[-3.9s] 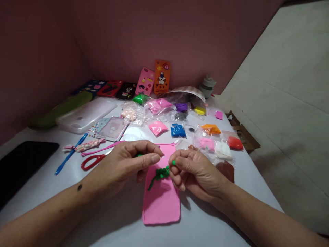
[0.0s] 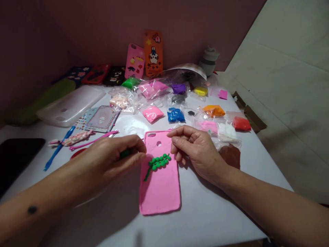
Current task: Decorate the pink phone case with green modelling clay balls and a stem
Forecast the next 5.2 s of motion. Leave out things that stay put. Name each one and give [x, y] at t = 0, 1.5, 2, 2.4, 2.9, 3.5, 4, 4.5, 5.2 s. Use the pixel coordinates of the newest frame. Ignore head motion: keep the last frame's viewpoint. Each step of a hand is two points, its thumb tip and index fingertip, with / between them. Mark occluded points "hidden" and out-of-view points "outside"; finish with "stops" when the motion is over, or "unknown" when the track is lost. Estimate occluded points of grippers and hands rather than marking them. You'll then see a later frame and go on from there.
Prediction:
green clay lump: hidden [151, 162] [151, 167] [120, 141] [125, 142] [121, 139] [120, 138] [119, 137] hidden
small green clay ball: hidden hidden hidden [166, 150] [167, 148] [171, 142] [172, 143] [173, 144] [172, 145]
right hand: [169, 139]/[168, 138] [158, 159]/[163, 169] [154, 165]/[162, 173] [162, 152]/[162, 150] [164, 146]/[165, 148] [168, 139]/[164, 137] [169, 141]/[171, 142] [168, 139]/[169, 142] [164, 144]/[169, 152]

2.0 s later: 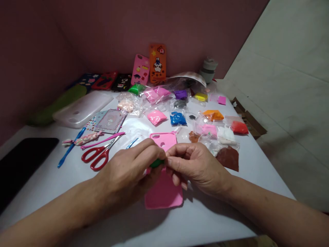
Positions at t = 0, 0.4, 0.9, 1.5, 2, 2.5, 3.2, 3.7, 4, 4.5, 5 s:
green clay lump: [156, 163] [133, 138] [136, 139] [133, 136] [132, 136] [130, 135] hidden hidden hidden hidden hidden
small green clay ball: hidden [170, 147] [171, 146] [175, 140] [176, 141] [177, 141] [176, 143] [176, 144] [173, 146] stops
left hand: [154, 161]/[162, 165] [143, 139]/[144, 136] [154, 146]/[154, 144] [156, 140]/[155, 139] [153, 132]/[146, 144] [155, 140]/[153, 136] [157, 137]/[150, 144] [157, 138]/[148, 146] [158, 137]/[149, 147] [158, 136]/[148, 147] [156, 140]/[153, 142]
right hand: [159, 161]/[166, 168] [167, 149]/[167, 148] [169, 143]/[170, 146] [172, 138]/[169, 136] [173, 139]/[175, 140] [173, 137]/[174, 140] [169, 141]/[173, 149] [173, 135]/[171, 144] [168, 144]/[169, 144] [171, 141]/[169, 144] [170, 140]/[169, 143]

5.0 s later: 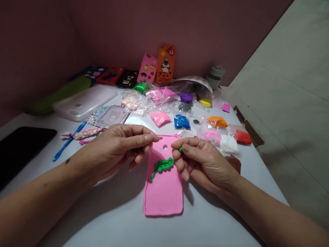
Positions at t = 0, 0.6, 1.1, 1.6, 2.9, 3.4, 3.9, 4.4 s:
green clay lump: hidden hidden [136, 143] [145, 162] hidden hidden hidden [147, 155]
small green clay ball: [180, 150] [178, 151] [178, 150] [170, 162] hidden hidden hidden [159, 166]
left hand: [164, 143]/[158, 144] [163, 142]/[155, 151] [162, 146]/[159, 154] [171, 164]/[172, 168] unknown
right hand: [179, 145]/[176, 148] [176, 151]/[176, 149] [177, 146]/[178, 148] [167, 162]/[167, 141] [176, 140]/[176, 146] [175, 141]/[175, 147] [175, 141]/[176, 147] [179, 144]/[176, 145]

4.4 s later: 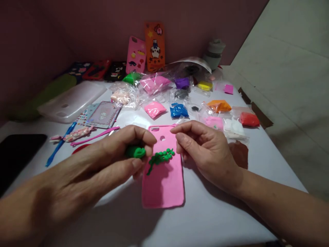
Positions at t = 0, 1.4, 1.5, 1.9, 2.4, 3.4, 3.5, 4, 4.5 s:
green clay lump: [136, 152] [157, 161] [157, 161] [153, 166] [121, 159] hidden hidden hidden hidden
left hand: [143, 157]/[151, 148] [164, 162]/[165, 165] [163, 162]/[164, 165] [160, 169]/[162, 169] [142, 160]/[144, 157] [153, 138]/[147, 150] [153, 137]/[147, 152] [147, 135]/[147, 137] [148, 130]/[142, 143]
right hand: [173, 136]/[170, 136] [163, 161]/[170, 170] [163, 159]/[171, 171] [159, 169]/[167, 175] [169, 138]/[174, 147] [174, 138]/[181, 144] [176, 133]/[177, 140] [172, 144]/[168, 136] [175, 137]/[179, 146]

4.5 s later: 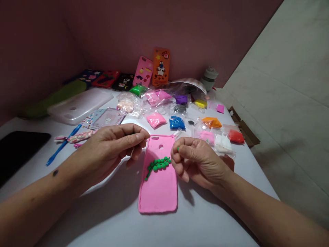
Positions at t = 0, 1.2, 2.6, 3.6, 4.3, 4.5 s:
green clay lump: hidden hidden hidden [137, 158] [136, 166] [138, 167]
small green clay ball: [178, 148] [186, 147] [169, 158] [158, 162] [154, 171] [155, 171]
left hand: [153, 139]/[147, 149] [149, 137]/[146, 138] [150, 143]/[149, 144] [157, 169]/[158, 173] [148, 167]/[156, 177] [148, 164]/[153, 176]
right hand: [176, 146]/[177, 154] [189, 135]/[183, 153] [166, 160]/[167, 153] [162, 170]/[151, 168] [177, 148]/[170, 150] [177, 148]/[167, 149]

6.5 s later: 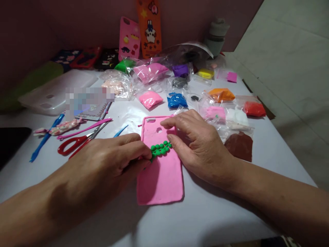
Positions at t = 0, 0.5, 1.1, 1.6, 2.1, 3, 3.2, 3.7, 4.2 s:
green clay lump: hidden [120, 132] [122, 149] [129, 151] [123, 148] [148, 156] [148, 161] [150, 155] [82, 137]
left hand: [140, 154]/[146, 167] [122, 134]/[134, 140] [141, 155]/[134, 163] [136, 156]/[134, 165] [136, 149]/[131, 157] [156, 164]/[174, 124] [162, 174]/[179, 130] [159, 173]/[167, 137] unknown
right hand: [176, 131]/[159, 132] [174, 132]/[157, 131] [156, 166]/[149, 173] [157, 164]/[149, 170] [161, 159]/[148, 164] [152, 159]/[146, 159] [155, 160]/[147, 169] [161, 153]/[159, 163] [156, 131]/[164, 140]

